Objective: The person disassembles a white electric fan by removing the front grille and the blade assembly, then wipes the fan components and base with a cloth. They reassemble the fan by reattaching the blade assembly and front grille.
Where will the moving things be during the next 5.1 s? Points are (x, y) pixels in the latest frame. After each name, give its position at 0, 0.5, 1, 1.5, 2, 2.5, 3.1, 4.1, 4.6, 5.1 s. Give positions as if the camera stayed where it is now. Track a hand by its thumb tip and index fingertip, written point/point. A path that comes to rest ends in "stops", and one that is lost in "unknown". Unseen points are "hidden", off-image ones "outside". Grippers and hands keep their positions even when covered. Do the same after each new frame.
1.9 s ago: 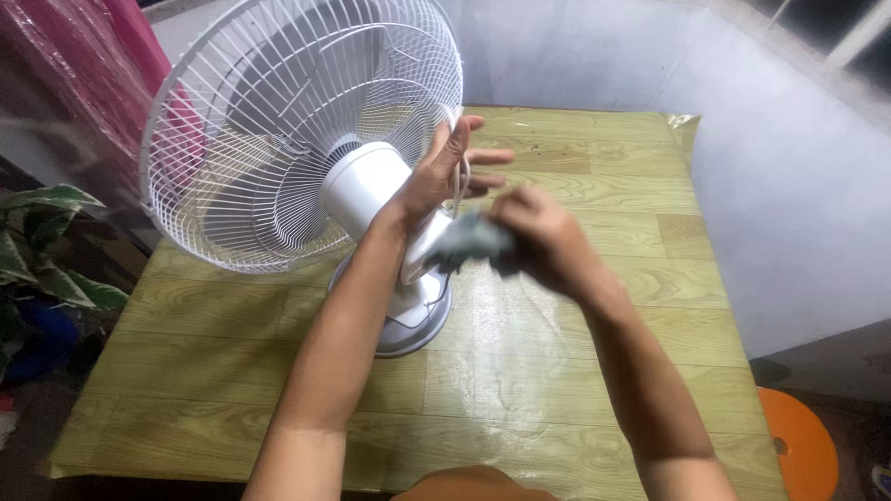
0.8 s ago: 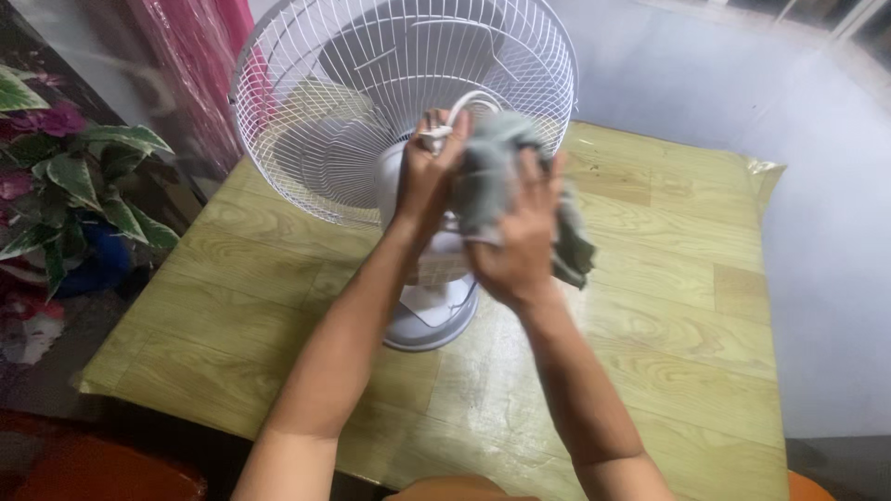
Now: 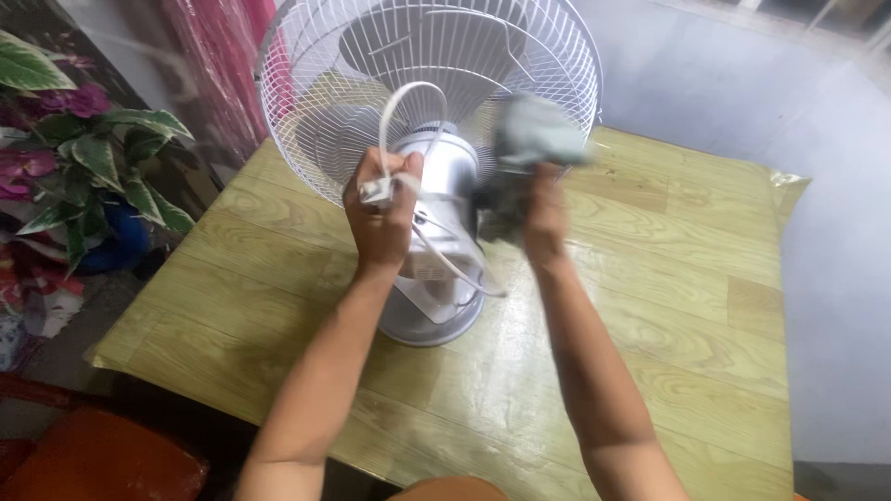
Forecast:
white electric fan: (434, 167) (435, 166) (428, 164) (417, 179) stops
gray-green cloth: (526, 156) (493, 211) (471, 136) (622, 200) (575, 233) (545, 213) (528, 254) (529, 208) (625, 40) (508, 161)
white power cord with plug: (404, 188) (422, 206) (427, 209) (532, 226) (464, 164) (384, 179) (322, 215) (482, 141) (473, 80) (479, 46)
left hand: (414, 156)/(407, 173) (425, 195)/(420, 194) (426, 194)/(423, 186) (511, 217)/(501, 210) (444, 203)/(472, 154) (325, 155)/(331, 159) (319, 209)/(326, 224) (468, 147)/(468, 154) (424, 59)/(425, 10) (430, 36)/(442, 17)
right hand: (547, 168)/(508, 164) (493, 229)/(487, 201) (469, 159)/(462, 149) (606, 234)/(598, 177) (581, 209)/(574, 187) (518, 207)/(520, 196) (539, 214)/(532, 227) (533, 193)/(509, 185) outside (499, 70)/(524, 46)

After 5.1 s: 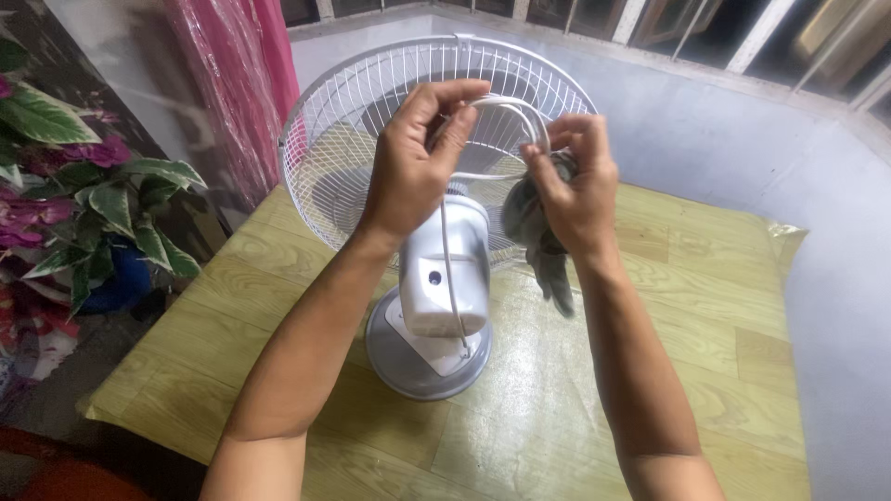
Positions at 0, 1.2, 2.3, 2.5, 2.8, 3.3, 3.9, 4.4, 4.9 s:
white electric fan: (444, 227) (444, 227) (417, 221) (423, 220) (428, 219) (442, 217) (440, 221) (449, 218) (434, 225)
gray-green cloth: (536, 223) (538, 324) (491, 311) (502, 244) (458, 322) (482, 328) (470, 351) (461, 371) (473, 343)
white power cord with plug: (501, 111) (430, 166) stops
left hand: (471, 114)/(482, 98) (374, 280)/(365, 236) (425, 291)/(395, 245) (433, 294)/(402, 247) (426, 300)/(405, 247) (459, 296)/(446, 280) (466, 292)/(451, 276) (465, 303)/(455, 281) (463, 300)/(443, 278)
right hand: (529, 142)/(553, 121) (599, 272)/(577, 273) (518, 280)/(496, 286) (494, 288)/(472, 279) (460, 314)/(459, 304) (484, 307)/(483, 306) (462, 293)/(464, 280) (460, 385)/(462, 376) (445, 354)/(461, 332)

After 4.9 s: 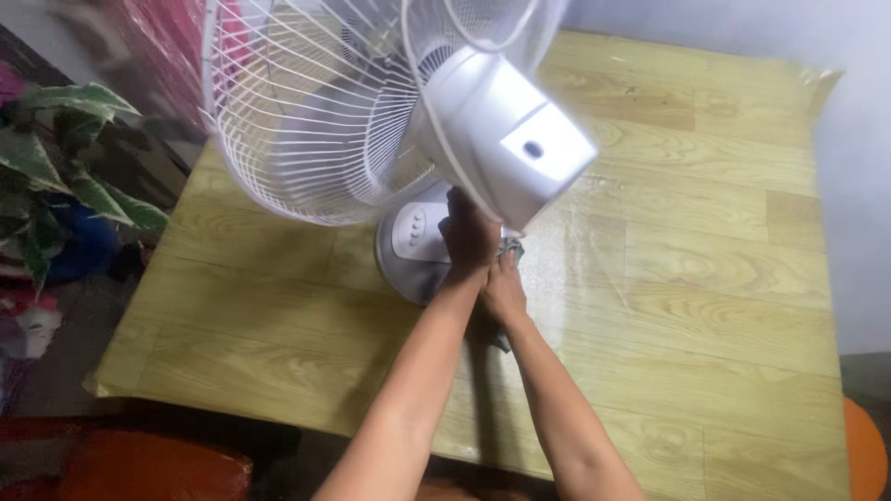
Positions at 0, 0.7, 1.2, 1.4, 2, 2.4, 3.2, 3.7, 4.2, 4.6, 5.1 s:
white electric fan: (452, 125) (410, 122) (410, 122) (410, 122) (442, 131) (438, 133) (468, 143) (453, 110) (474, 103) (433, 124) (419, 145)
gray-green cloth: (510, 253) (414, 239) (505, 310) (584, 241) (553, 176) (585, 122) (665, 139) (512, 142) (490, 151) (478, 156) (466, 161)
white wire front grille: (327, 90) (327, 90) (327, 90) (327, 90) (327, 90) (309, 150) (363, 147) (356, 133) (358, 114) (338, 122) (454, 85)
left hand: (498, 211)/(471, 189) (360, 256)/(370, 248) (381, 216)/(368, 196) (459, 223)/(458, 201) (270, 115)/(135, 98) (370, 237)/(262, 196) (460, 273)/(401, 234) (424, 286)/(393, 248) (386, 293)/(290, 197) (356, 199)/(156, 60) (504, 168)/(415, 38)
right hand: (481, 270)/(495, 244) (382, 263)/(385, 237) (519, 314)/(516, 296) (582, 256)/(583, 236) (488, 198)/(564, 132) (546, 132)/(593, 69) (657, 157)/(642, 109) (449, 193)/(489, 142) (425, 184)/(435, 149) (456, 146)/(457, 126) (513, 147)/(500, 143)

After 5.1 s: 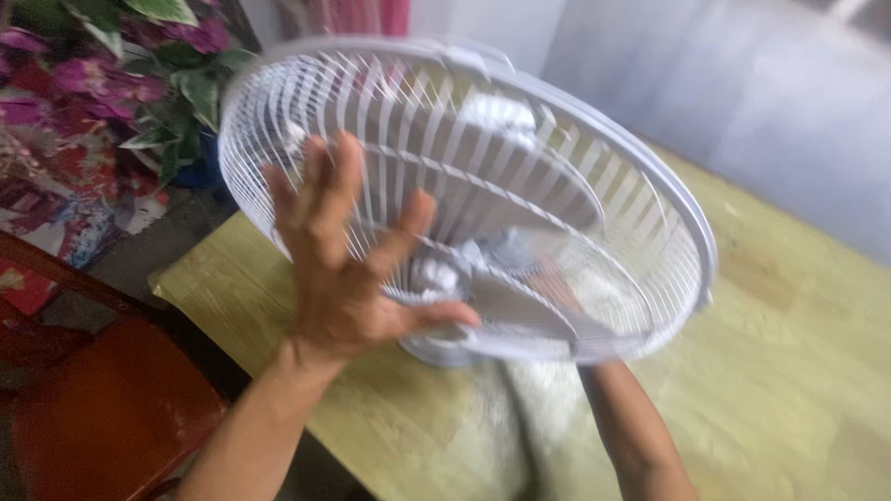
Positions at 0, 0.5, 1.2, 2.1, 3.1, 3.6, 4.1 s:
white electric fan: (466, 223) (465, 247) (475, 210) (477, 233) stops
gray-green cloth: (504, 255) (490, 401) (496, 329) (539, 359) outside stops
white wire front grille: (439, 237) (406, 252) (450, 228) (472, 264) (472, 264) (472, 264) (439, 290)
left hand: (467, 320)/(408, 193) (271, 153)/(276, 131) (334, 271)/(267, 200) (435, 334)/(373, 295) (684, 444)/(696, 414) (385, 293)/(391, 276) (435, 182)/(413, 105)
right hand: (557, 261)/(547, 250) (472, 375)/(495, 361) (459, 333)/(488, 293) (587, 342)/(579, 350) (796, 402)/(788, 407) (598, 230)/(604, 224) (453, 168)/(476, 111)

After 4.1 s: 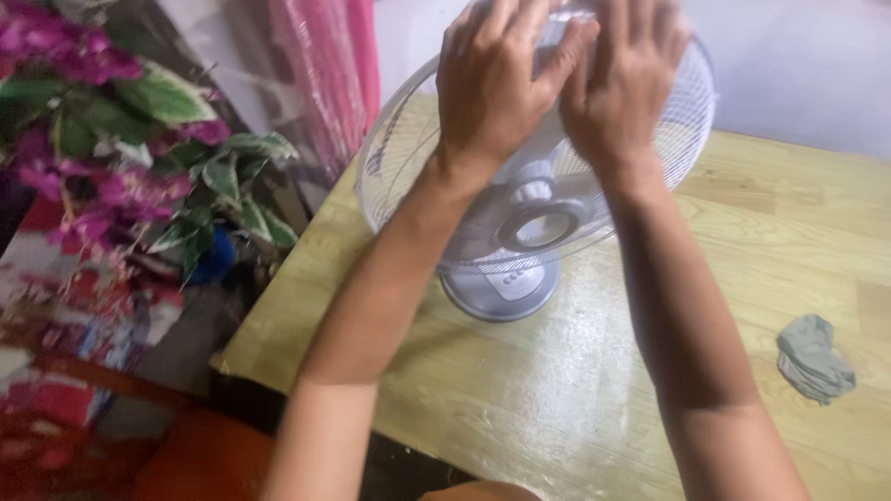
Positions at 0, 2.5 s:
white wire front grille: (537, 195) (497, 176)
right hand: (587, 33)/outside (693, 112)/(668, 124)

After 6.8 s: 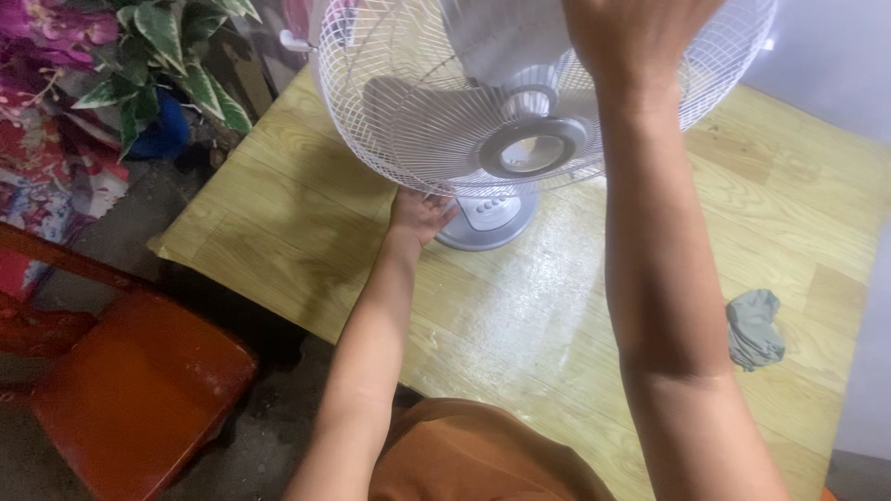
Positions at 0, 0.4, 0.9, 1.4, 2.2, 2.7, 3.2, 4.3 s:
white wire front grille: (532, 118) (528, 117) (528, 120) (528, 129) (511, 112) (511, 111) (517, 120) (804, 285)
left hand: (406, 172)/(437, 174) (373, 163)/(400, 163) (375, 42)/(256, 14) (497, 65)/outside (452, 49)/outside (451, 42)/outside (456, 39)/outside (716, 218)/(688, 193)

